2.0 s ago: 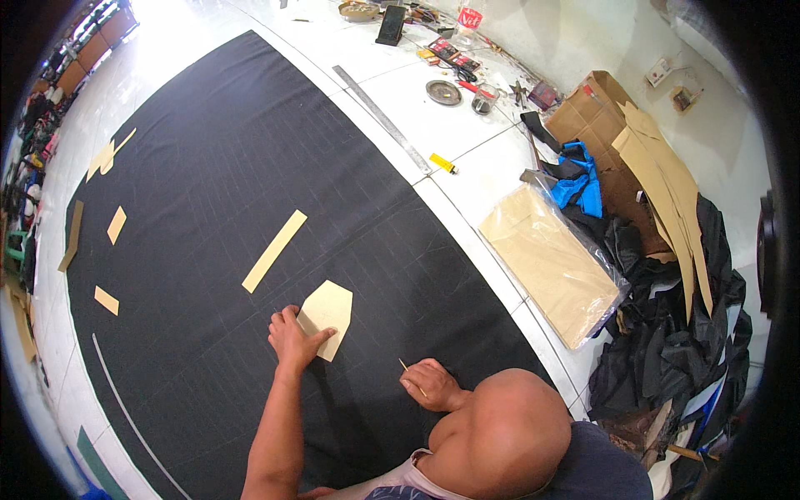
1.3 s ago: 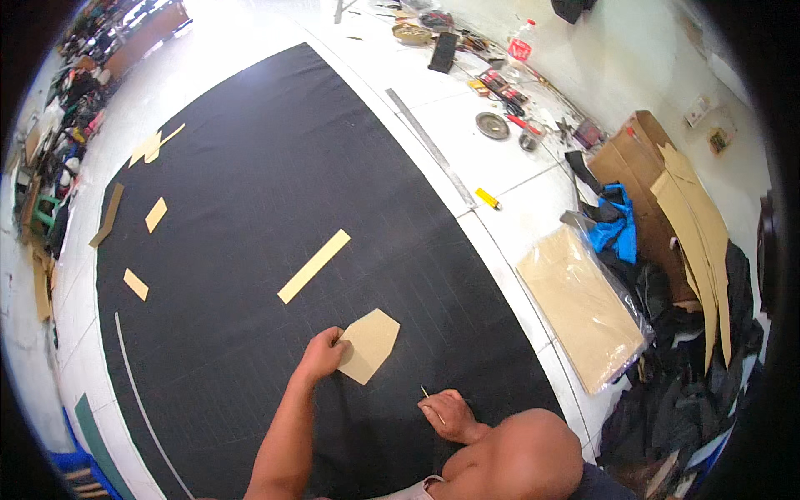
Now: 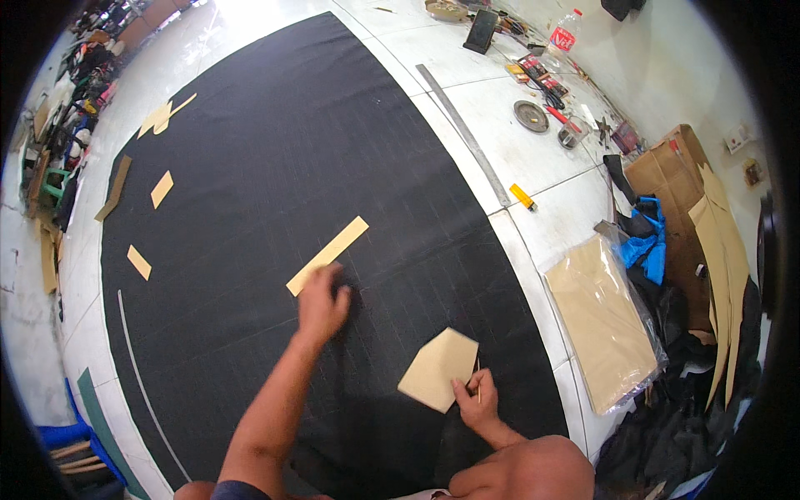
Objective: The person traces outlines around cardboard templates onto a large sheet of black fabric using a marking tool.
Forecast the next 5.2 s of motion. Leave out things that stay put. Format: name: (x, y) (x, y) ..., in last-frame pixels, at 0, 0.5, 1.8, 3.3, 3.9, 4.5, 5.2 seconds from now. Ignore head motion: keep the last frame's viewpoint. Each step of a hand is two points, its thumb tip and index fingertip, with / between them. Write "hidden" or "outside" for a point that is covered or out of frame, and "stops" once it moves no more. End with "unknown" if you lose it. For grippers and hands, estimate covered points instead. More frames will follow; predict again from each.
six-sided cardboard template: (440, 370) (415, 406) outside (333, 355) (317, 320) (353, 295) (392, 287)
long straight cardboard strip: (328, 255) (327, 258) (179, 244) stops
thin yellow marking tool: (479, 381) (451, 410) outside (372, 336) (358, 300) (398, 278) (439, 271)
left hand: (343, 292)/(333, 270) (311, 288)/(294, 281) outside outside outside outside outside
right hand: (449, 383)/(467, 387) (429, 416)/(444, 420) outside (356, 352)/(368, 346) (338, 314)/(351, 314) (375, 291)/(387, 291) (418, 280)/(430, 280)

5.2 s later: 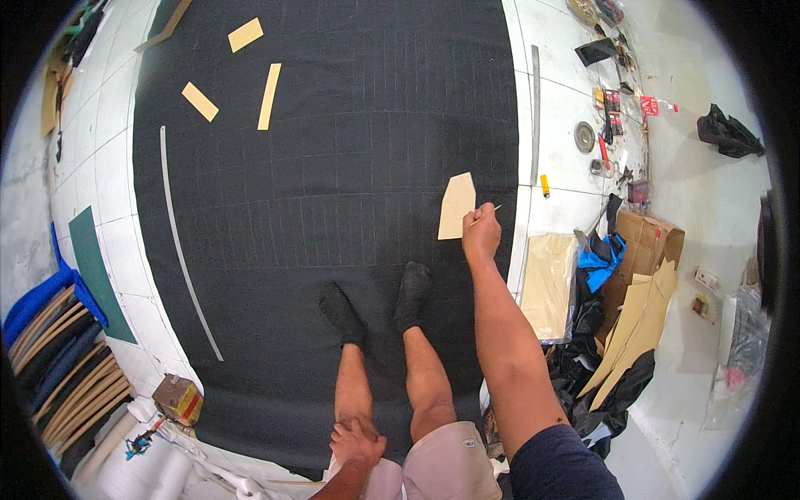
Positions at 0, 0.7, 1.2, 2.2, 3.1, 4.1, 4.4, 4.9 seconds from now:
six-sided cardboard template: (456, 207) (485, 209) (505, 207) (521, 213) (312, 285) (243, 297) (245, 299) (258, 294)
thin yellow marking tool: (486, 214) (507, 214) (526, 216) hidden hidden (256, 300) (258, 302) (271, 304)
left hand: (382, 439)/(351, 421) (380, 440)/(349, 421) (378, 439)/(348, 422) (377, 440)/(347, 421) (307, 435)/(290, 431) (253, 433)/(247, 423) (244, 428)/(241, 419) (241, 429)/(239, 419)
right hand: (473, 212)/(479, 215) (499, 214)/(505, 217) (519, 213)/(524, 217) (534, 216)/(539, 218) (324, 289)/(331, 287) (251, 304)/(254, 303) (252, 307)/(255, 308) (263, 304)/(269, 300)

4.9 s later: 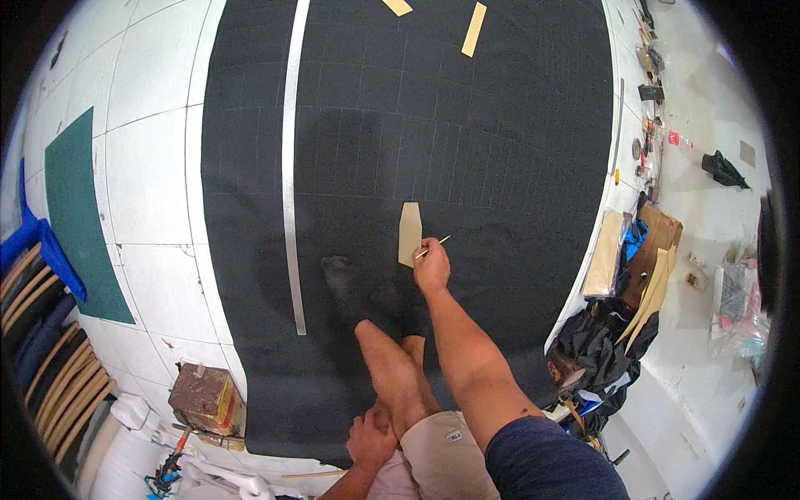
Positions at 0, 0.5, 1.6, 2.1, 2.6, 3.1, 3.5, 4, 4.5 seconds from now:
six-sided cardboard template: (410, 235) (412, 210) (376, 210) (360, 206) (342, 200) (315, 200) (296, 202) (269, 199) (233, 199)
thin yellow marking tool: (432, 246) (434, 221) (401, 213) (384, 207) (365, 203) (339, 198) (319, 198) (290, 188) (255, 188)
left hand: (395, 421)/(375, 410) (400, 424)/(380, 412) (405, 425)/(387, 413) (413, 421)/(391, 411) (416, 418)/(392, 412) (421, 419)/(400, 410) (424, 418)/(403, 409) (421, 418)/(401, 409) (413, 420)/(397, 410)
right hand: (420, 248)/(425, 243) (422, 219)/(427, 217) (388, 216)/(393, 210) (369, 213)/(375, 206) (350, 210)/(357, 202) (324, 209)/(331, 202) (304, 209)/(312, 201) (275, 202)/(285, 191) (242, 202)/(251, 191)

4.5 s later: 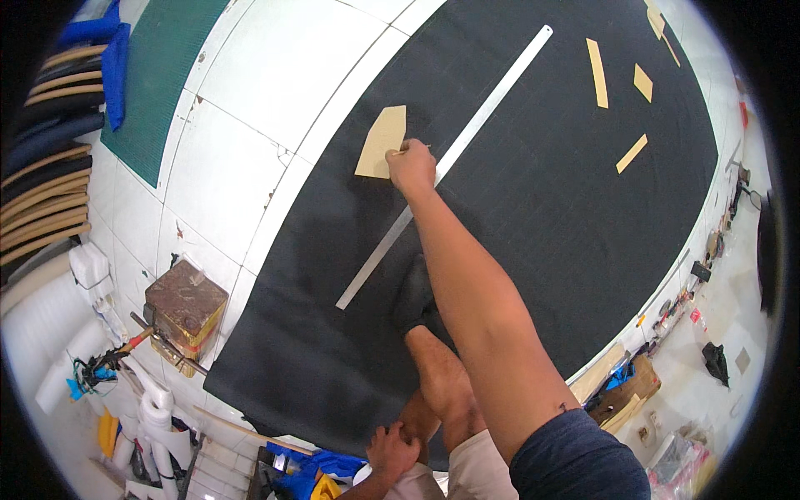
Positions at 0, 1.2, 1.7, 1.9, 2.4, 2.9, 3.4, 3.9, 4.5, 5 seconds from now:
six-sided cardboard template: (381, 142) (551, 391) (604, 363) (636, 344) (691, 268) (689, 218) (677, 206) stops
thin yellow marking tool: (411, 150) (559, 409) (603, 385) (634, 366) (691, 289) (691, 235) (683, 223) stops
left hand: (415, 440)/(400, 423) (441, 422)/(421, 409) (505, 395)/(479, 387) (562, 380)/(544, 376) (690, 278)/(683, 275) (738, 236)/(737, 230) (722, 215)/(717, 195) (721, 226)/(716, 205) stops
right hand: (392, 154)/(403, 149) (550, 406)/(550, 405) (600, 381)/(599, 381) (633, 359)/(630, 360) (691, 284)/(688, 283) (690, 231)/(688, 231) (680, 218)/(679, 217) stops

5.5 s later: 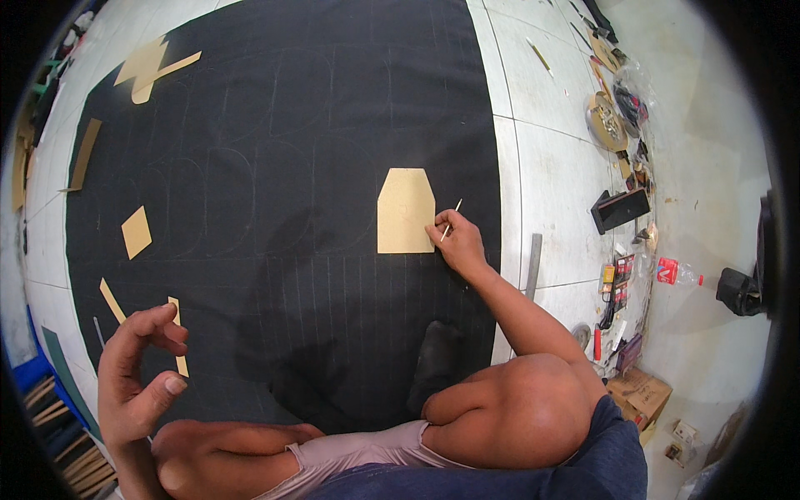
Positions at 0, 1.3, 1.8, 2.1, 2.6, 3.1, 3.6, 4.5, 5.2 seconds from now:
six-sided cardboard template: (406, 211) (426, 215) (421, 219) (422, 219) (418, 221) (418, 223) (417, 222) (420, 167) (419, 165)
thin yellow marking tool: (451, 220) (468, 245) (423, 244) (422, 246) (420, 246) (419, 249) (421, 248) (422, 188) (420, 188)
left hand: (186, 382)/(170, 309) (189, 378)/(173, 306) (178, 383)/(163, 313) (179, 386)/(163, 317) (177, 391)/(159, 318) (172, 389)/(156, 319) (176, 391)/(159, 321) (176, 381)/(163, 316) (176, 374)/(166, 313)
right hand: (429, 228)/(438, 224) (444, 248)/(456, 248) (409, 249)/(408, 229) (407, 248)/(407, 229) (407, 251)/(406, 232) (404, 252)/(404, 234) (406, 252)/(405, 234) (409, 193)/(408, 177) (405, 192)/(405, 175)

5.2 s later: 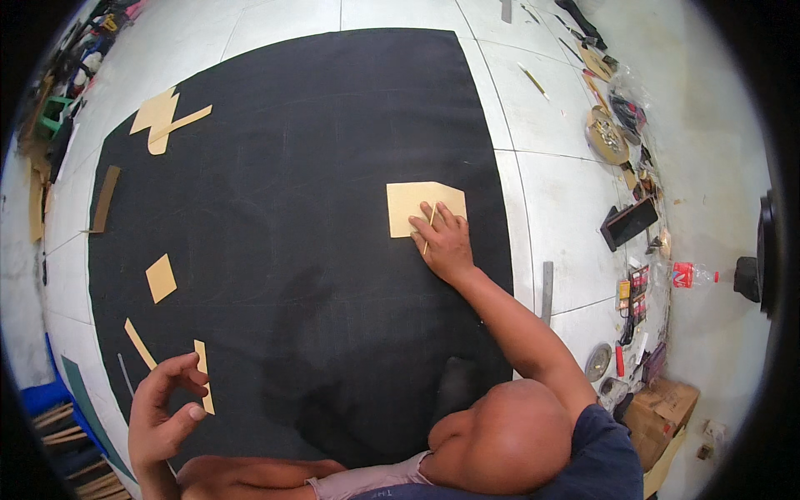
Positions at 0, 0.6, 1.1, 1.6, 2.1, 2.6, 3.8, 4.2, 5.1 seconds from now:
six-sided cardboard template: (425, 209) (423, 208) (425, 209) (426, 209) (422, 211) (422, 211) (422, 211) (448, 235) (487, 228)
thin yellow marking tool: (429, 230) (425, 230) (442, 248) (436, 254) (423, 275) (452, 236) (496, 182) (461, 251) (491, 240)
left hand: (205, 410)/(194, 357) (203, 407)/(192, 355) (204, 403)/(194, 351) (207, 401)/(195, 355) (287, 495)/(293, 480) (322, 493)/(339, 478) (331, 490)/(342, 474) stops
right hand: (415, 235)/(414, 218) (414, 234)/(413, 217) (428, 252)/(430, 234) (423, 259)/(422, 242) (415, 288)/(410, 274) (442, 238)/(440, 224) (473, 186)/(468, 180) (452, 252)/(456, 233) (479, 242)/(491, 226)

